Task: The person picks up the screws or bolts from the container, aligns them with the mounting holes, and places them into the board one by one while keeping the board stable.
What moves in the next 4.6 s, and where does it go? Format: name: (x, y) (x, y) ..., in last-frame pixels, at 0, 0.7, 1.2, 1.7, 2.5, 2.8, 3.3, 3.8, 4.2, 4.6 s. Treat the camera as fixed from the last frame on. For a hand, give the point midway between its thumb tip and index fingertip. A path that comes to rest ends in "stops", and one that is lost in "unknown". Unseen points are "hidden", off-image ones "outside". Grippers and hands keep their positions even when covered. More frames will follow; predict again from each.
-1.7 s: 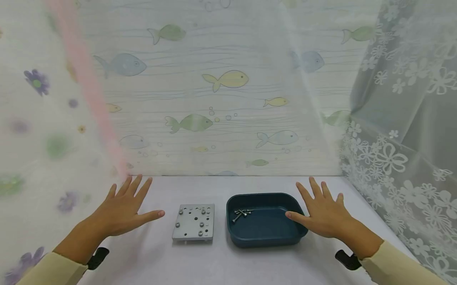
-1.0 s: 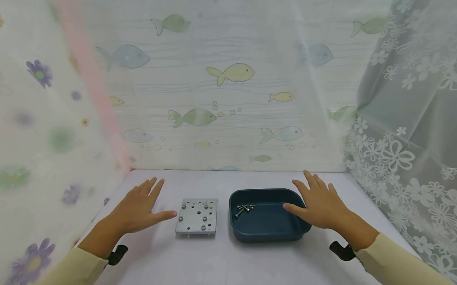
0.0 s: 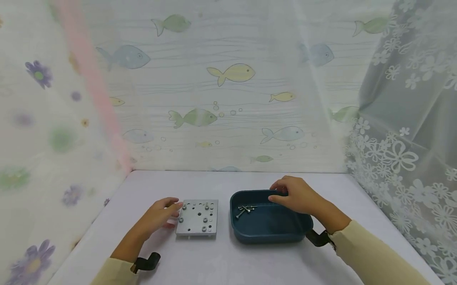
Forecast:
left hand: (180, 201) (181, 208) (182, 207) (182, 208) (182, 209) (182, 209) (184, 212) stops
right hand: (268, 195) (256, 196) (249, 202) (248, 207) (248, 212) (250, 214) (256, 219) (258, 220) (260, 213) (259, 207)

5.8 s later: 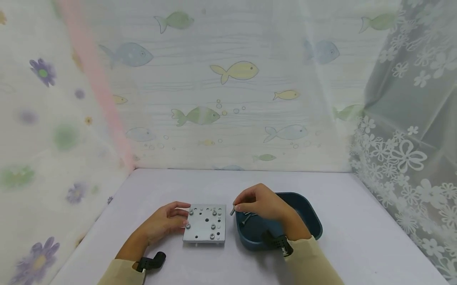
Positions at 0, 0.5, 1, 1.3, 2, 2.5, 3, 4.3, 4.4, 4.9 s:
silver socket-head bolt: (233, 211) (222, 225) (219, 230) stops
right hand: (233, 207) (221, 222) (217, 228) (217, 228) (216, 230) (215, 232) (215, 234) (230, 208) (233, 208) (242, 213)

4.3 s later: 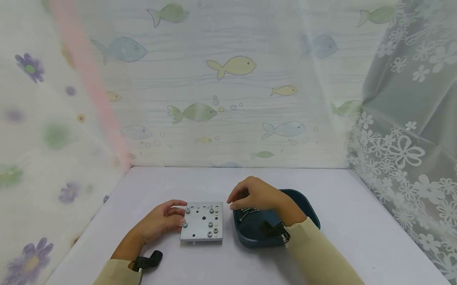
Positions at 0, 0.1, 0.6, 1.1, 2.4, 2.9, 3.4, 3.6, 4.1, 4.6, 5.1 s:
silver socket-head bolt: (243, 216) (243, 216) (243, 216) (243, 217) (243, 217) (241, 206) (246, 192) (240, 197) (228, 201) (218, 202) (212, 208)
right hand: (227, 206) (231, 205) (240, 210) (240, 218) (240, 217) (239, 207) (238, 197) (236, 195) (225, 198) (217, 201) (208, 204)

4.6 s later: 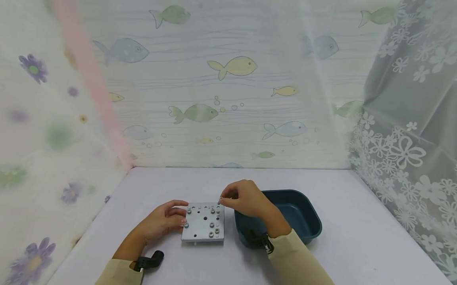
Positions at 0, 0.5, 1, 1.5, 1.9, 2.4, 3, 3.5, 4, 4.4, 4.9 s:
silver socket-head bolt: (219, 203) (213, 208) (207, 213) (205, 215) stops
right hand: (218, 201) (209, 204) (203, 208) (201, 211) (201, 212) (202, 213) (202, 216) (202, 217) (202, 217) (204, 207) (227, 194)

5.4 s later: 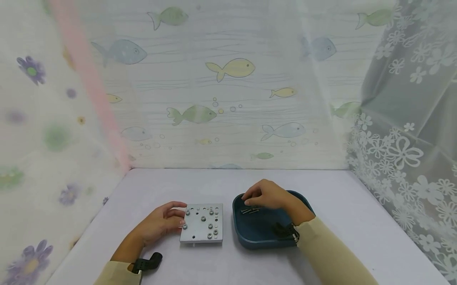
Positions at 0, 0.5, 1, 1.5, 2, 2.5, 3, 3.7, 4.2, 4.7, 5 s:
slim silver bolt: (246, 211) (246, 211) (249, 212) (249, 211) (248, 208) (246, 197) (237, 198) (220, 209) (208, 221) (198, 230) (194, 233)
right hand: (242, 201) (245, 210) (249, 213) (250, 212) (248, 204) (244, 193) (237, 192) (219, 205) (206, 216) (195, 225) (191, 228)

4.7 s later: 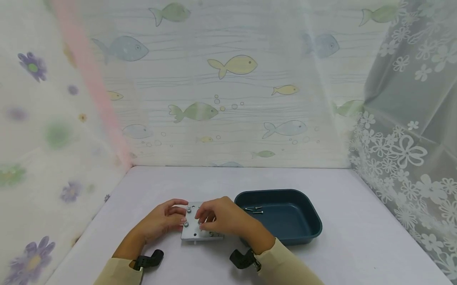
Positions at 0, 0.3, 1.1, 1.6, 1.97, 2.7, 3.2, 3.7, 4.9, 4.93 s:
right hand: (196, 223) (192, 226) (189, 230) (190, 232) (190, 233) (191, 233) (191, 228) (207, 215) (250, 205) (251, 205)

